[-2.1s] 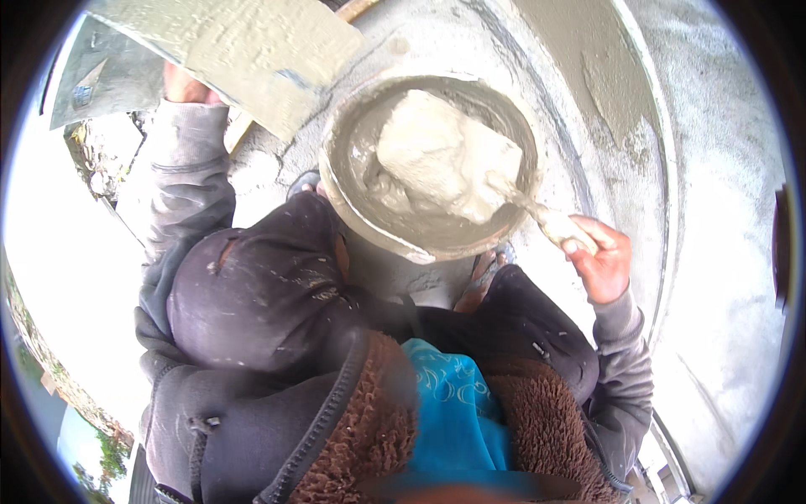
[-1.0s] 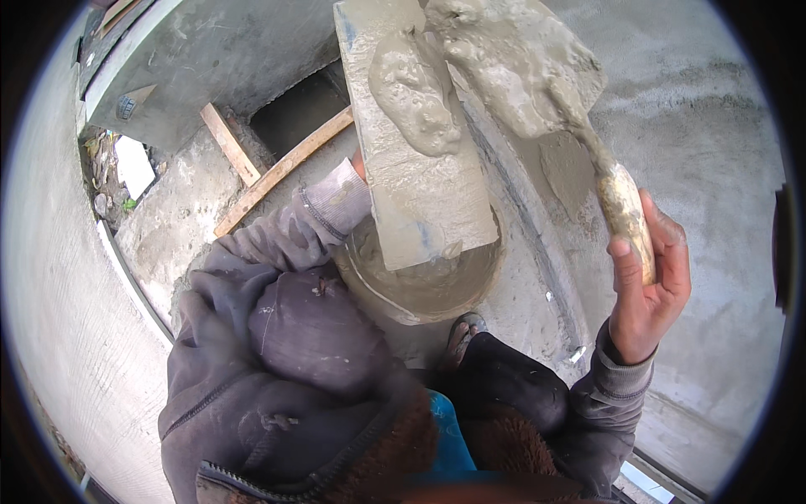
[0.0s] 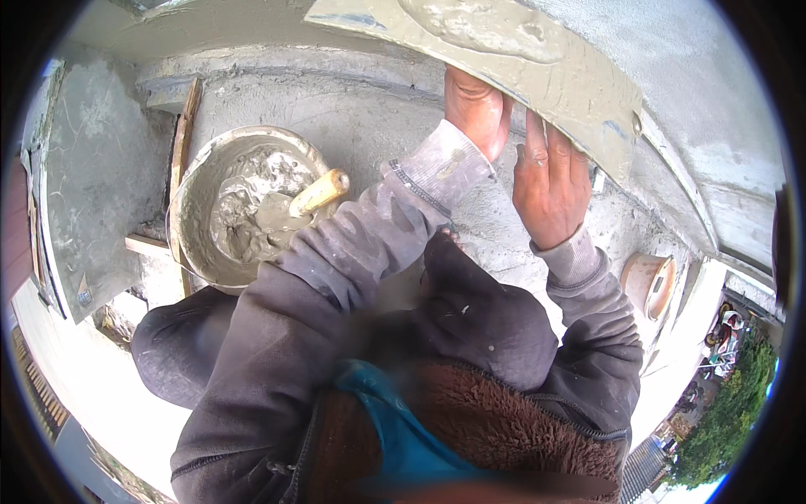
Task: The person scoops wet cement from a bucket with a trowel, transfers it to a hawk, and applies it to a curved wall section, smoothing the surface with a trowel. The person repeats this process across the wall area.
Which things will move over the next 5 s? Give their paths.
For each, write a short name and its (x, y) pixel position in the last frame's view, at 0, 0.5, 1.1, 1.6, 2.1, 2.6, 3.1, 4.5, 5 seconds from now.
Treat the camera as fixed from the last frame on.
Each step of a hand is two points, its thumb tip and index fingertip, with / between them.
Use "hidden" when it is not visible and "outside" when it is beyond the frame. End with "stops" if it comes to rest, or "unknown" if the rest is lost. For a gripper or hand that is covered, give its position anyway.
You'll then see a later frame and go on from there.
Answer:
flat rectangular metal plastering trowel: (504, 60) (450, 103) (444, 41) (457, 73) (411, 42) outside (434, 54) (368, 44) (454, 9)
left hand: (463, 35)/(495, 21) (451, 105)/(449, 98) (433, 134)/(438, 119) (228, 259)/(246, 243) (194, 267)/(216, 248) (185, 262)/(222, 243) (175, 252)/(216, 230) (153, 265)/(200, 244) (150, 264)/(195, 240)
right hand: (526, 152)/(524, 116) (459, 124)/(460, 107) (445, 63)/(461, 62) (459, 96)/(465, 77) (406, 72)/(421, 65) (450, 29)/(461, 16) (430, 82)/(441, 70) (370, 73)/(379, 63) (421, 41)/(432, 17)

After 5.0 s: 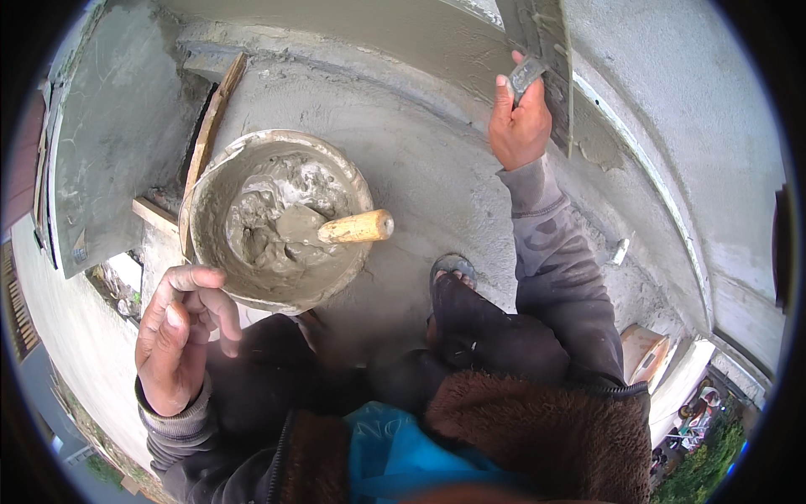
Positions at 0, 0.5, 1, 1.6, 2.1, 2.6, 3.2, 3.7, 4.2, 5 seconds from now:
flat rectangular metal plastering trowel: (542, 60) (493, 92) (585, 163) (598, 159) (554, 108) (578, 148) (552, 113) (240, 184) (124, 274) (134, 271)
small trowel with wooden handle: (327, 229) (327, 229) (327, 229) (327, 229) (327, 229) (327, 229) (327, 229) (327, 229) (310, 243) (317, 260)
left hand: (161, 303)/(213, 271) (174, 288)/(227, 254) (179, 268)/(232, 239) (186, 248)/(236, 223) (188, 264)/(245, 237) (199, 279)/(255, 248) (358, 215)/(381, 218) (166, 196)/(180, 181) (86, 290)/(88, 267) (144, 289)/(149, 264)
right hand: (498, 85)/(515, 62) (487, 125)/(497, 118) (568, 180)/(578, 168) (581, 183)/(588, 168) (538, 140)/(548, 126) (572, 179)/(580, 168) (548, 191)/(561, 156) (271, 309)/(246, 301) (334, 252)/(334, 222) (333, 276)/(339, 259)

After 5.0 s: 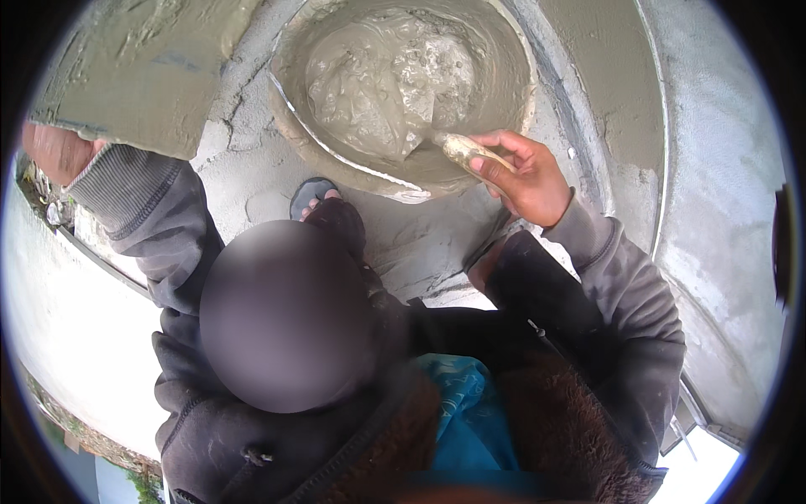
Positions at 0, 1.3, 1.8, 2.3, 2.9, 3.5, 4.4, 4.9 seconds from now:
flat rectangular metal plastering trowel: (145, 69) (390, 20) outside outside (673, 217) (598, 180) (663, 217) (604, 172)
small trowel with wooden handle: (441, 139) outside (662, 57) (508, 151) (547, 157) stops
left hand: (151, 115)/(189, 59) (330, 9)/outside (266, 16)/outside unknown
right hand: (473, 163)/(465, 146) (639, 154)/(676, 75) (712, 164)/(688, 121) (519, 173)/(530, 137) (618, 267)/(635, 260) (586, 204)/(593, 195) (649, 220)/(657, 220) (594, 182)/(604, 180)

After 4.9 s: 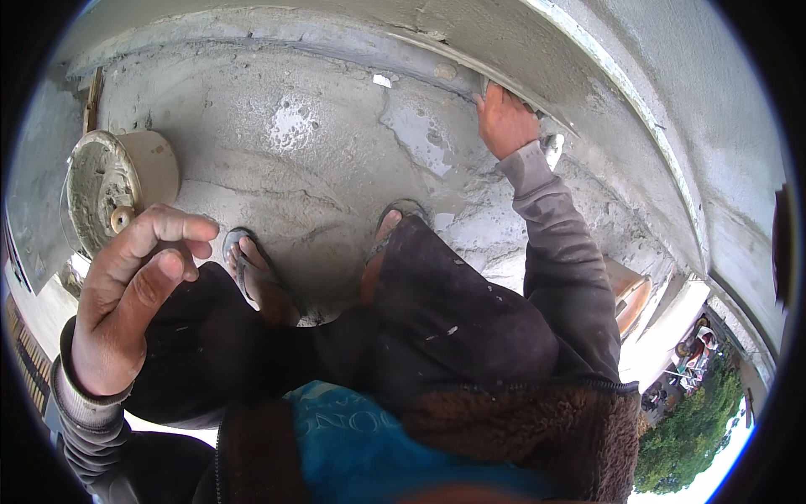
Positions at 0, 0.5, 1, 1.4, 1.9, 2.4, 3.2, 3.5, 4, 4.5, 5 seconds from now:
flat rectangular metal plastering trowel: (485, 71) (582, 45) (549, 104) (583, 92) (544, 115) (632, 97) outside (474, 51) (545, 36) (591, 174) (616, 130)
left hand: (174, 252)/(207, 238) (153, 280)/(181, 258) (119, 240)/(151, 217) (137, 227)/(173, 207) (125, 275)/(163, 239) (121, 295)/(160, 259) (84, 329)/(120, 294) (78, 324)/(111, 288) (79, 297)/(114, 261) (82, 208)/(112, 180) (105, 169)/(138, 150)
right hand: (477, 97)/(494, 82) (539, 78)/(561, 49) (539, 128)/(550, 121) (580, 125)/(590, 116) (540, 128)/(555, 112) (595, 123)/(618, 99) (409, 26)/(426, 1) (464, 91)/(487, 52) (514, 70)/(529, 46) (581, 180)/(595, 167) (616, 160)/(626, 148)

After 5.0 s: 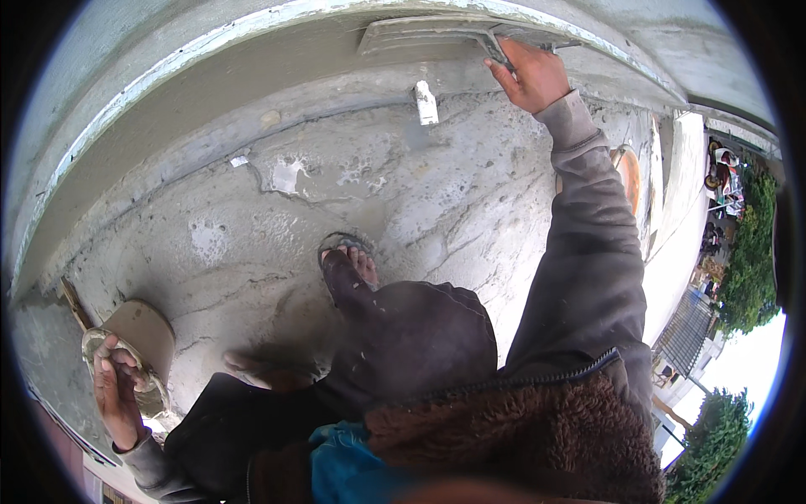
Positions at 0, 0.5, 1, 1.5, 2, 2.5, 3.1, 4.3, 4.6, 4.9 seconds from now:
flat rectangular metal plastering trowel: (469, 35) (453, 83) (431, 27) (517, 70) (556, 43) (549, 91) (535, 35) (399, 70) (399, 50) outside
left hand: (102, 360)/(114, 335) (98, 346)/(112, 321) (102, 373)/(114, 345) (100, 349)/(112, 324) (96, 337)/(110, 313) (93, 334)/(107, 310) (96, 353)/(109, 327) (99, 393)/(114, 363) (103, 399)/(115, 369) (105, 409)/(117, 377)
right hand: (490, 63)/(493, 44) (464, 104)/(462, 82) (443, 67)/(448, 46) (527, 92)/(530, 75) (569, 65)/(572, 45) (555, 117)/(562, 104) (534, 67)/(540, 56) (404, 96)/(407, 72) (406, 83)/(414, 66) (426, 63)/(438, 34)

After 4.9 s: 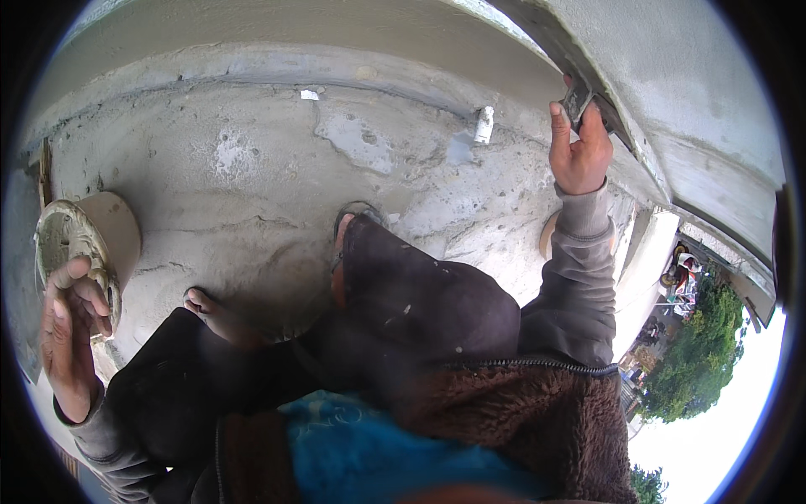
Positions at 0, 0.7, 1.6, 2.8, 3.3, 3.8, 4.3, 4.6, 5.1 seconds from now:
flat rectangular metal plastering trowel: (582, 73) outside outside outside (256, 23) outside outside hidden (127, 94)
left hand: (54, 301)/(83, 262) (72, 384)/(102, 341) (118, 429)/(110, 380) (155, 454)/(128, 413) (154, 443)/(124, 400) (147, 436)/(124, 394) (154, 439)/(125, 401) unknown
right hand: (546, 109)/(560, 95) (452, 47)/(458, 19) (286, 6)/outside (176, 36)/(187, 11) (257, 65)/(267, 42) (258, 38)/(278, 8) (233, 20)/outside (146, 20)/outside (165, 137)/(130, 90)

